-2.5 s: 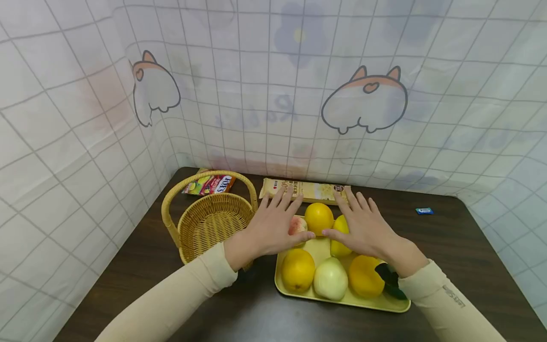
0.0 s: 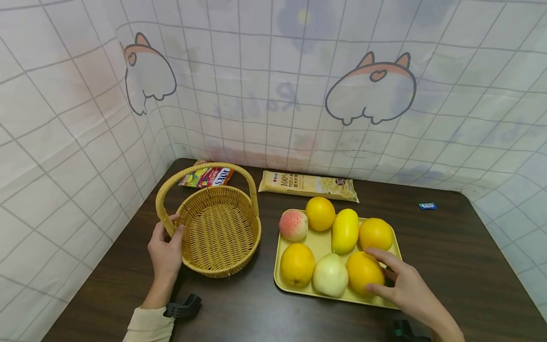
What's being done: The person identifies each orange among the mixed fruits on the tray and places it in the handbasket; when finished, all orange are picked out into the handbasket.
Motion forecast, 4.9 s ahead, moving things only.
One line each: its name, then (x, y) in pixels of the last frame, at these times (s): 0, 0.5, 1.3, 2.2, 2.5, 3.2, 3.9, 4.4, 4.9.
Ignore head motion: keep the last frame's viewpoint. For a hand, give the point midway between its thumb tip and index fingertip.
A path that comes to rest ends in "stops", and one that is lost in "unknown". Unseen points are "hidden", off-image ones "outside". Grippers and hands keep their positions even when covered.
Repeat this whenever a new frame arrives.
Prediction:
orange: (364, 273) (362, 272) (350, 248) (267, 249) (243, 249) (208, 248) stops
right hand: (359, 264) (354, 264) (348, 242) (265, 245) (241, 245) (206, 240) (201, 240) (200, 242) (204, 246)

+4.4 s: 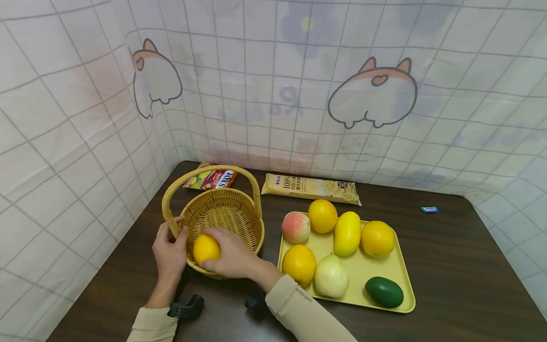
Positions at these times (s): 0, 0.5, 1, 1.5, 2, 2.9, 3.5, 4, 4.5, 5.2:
orange: (299, 264) (299, 264) (299, 264) (299, 264) (299, 264) (299, 264) (297, 266) (296, 266) (296, 257) (280, 233)
right hand: (204, 242) (208, 246) (223, 248) (245, 242) (275, 234) (297, 246) (289, 257) (288, 257) (288, 248) (275, 226)

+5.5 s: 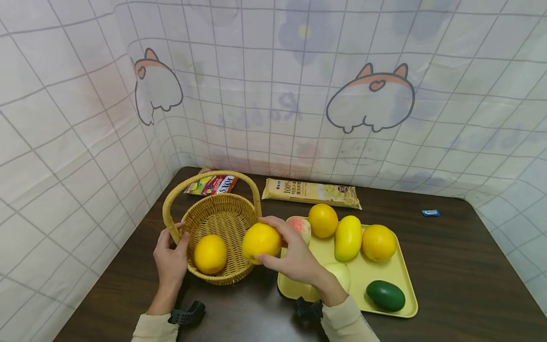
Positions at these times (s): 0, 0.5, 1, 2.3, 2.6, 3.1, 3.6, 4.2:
orange: (262, 243) (241, 248) (229, 243) (222, 221) (224, 221) (205, 222) stops
right hand: (259, 235) (239, 241) (226, 235) (226, 211) (227, 213) (222, 218) (226, 223) (235, 230)

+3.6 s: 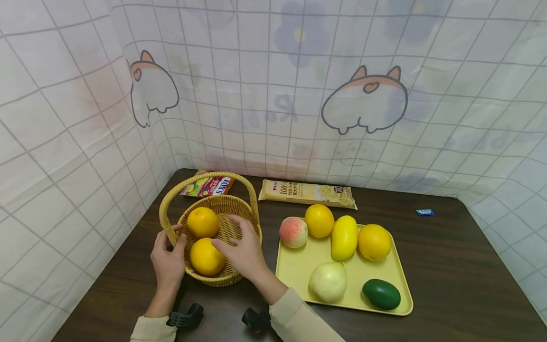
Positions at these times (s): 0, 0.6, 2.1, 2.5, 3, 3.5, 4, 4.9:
right hand: (222, 225) (232, 231) (335, 208) (359, 208) (382, 213) (377, 223) (370, 231) (375, 228)

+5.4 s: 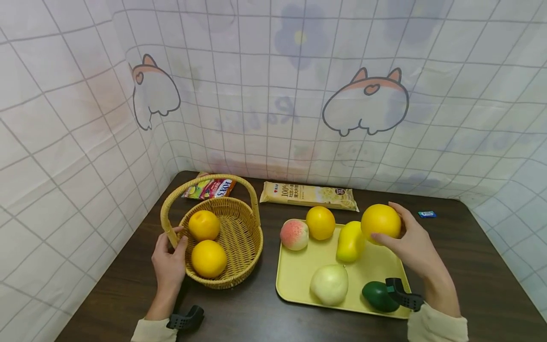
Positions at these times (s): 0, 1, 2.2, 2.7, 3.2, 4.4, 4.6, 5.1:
orange: (380, 224) (319, 221) (255, 247) (242, 244) (233, 240) (230, 229) (231, 229) (234, 232)
right hand: (376, 213) (317, 213) (255, 238) (242, 235) (233, 231) (233, 222) (232, 224) (231, 229)

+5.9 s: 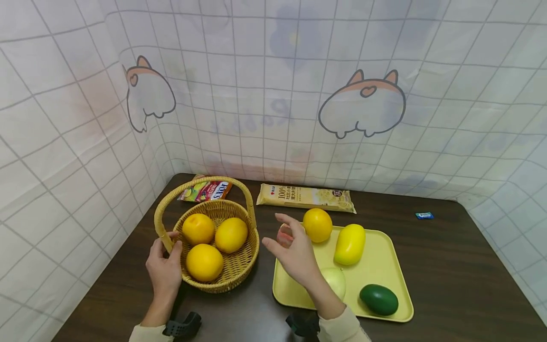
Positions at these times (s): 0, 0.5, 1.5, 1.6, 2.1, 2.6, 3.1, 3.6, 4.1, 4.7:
orange: (317, 225) (317, 225) (317, 225) (317, 225) (317, 227) (316, 226) (317, 214) (299, 210) (279, 226) (258, 235)
right hand: (269, 225) (307, 208) (314, 210) (313, 210) (311, 214) (310, 217) (312, 204) (296, 200) (278, 215) (259, 224)

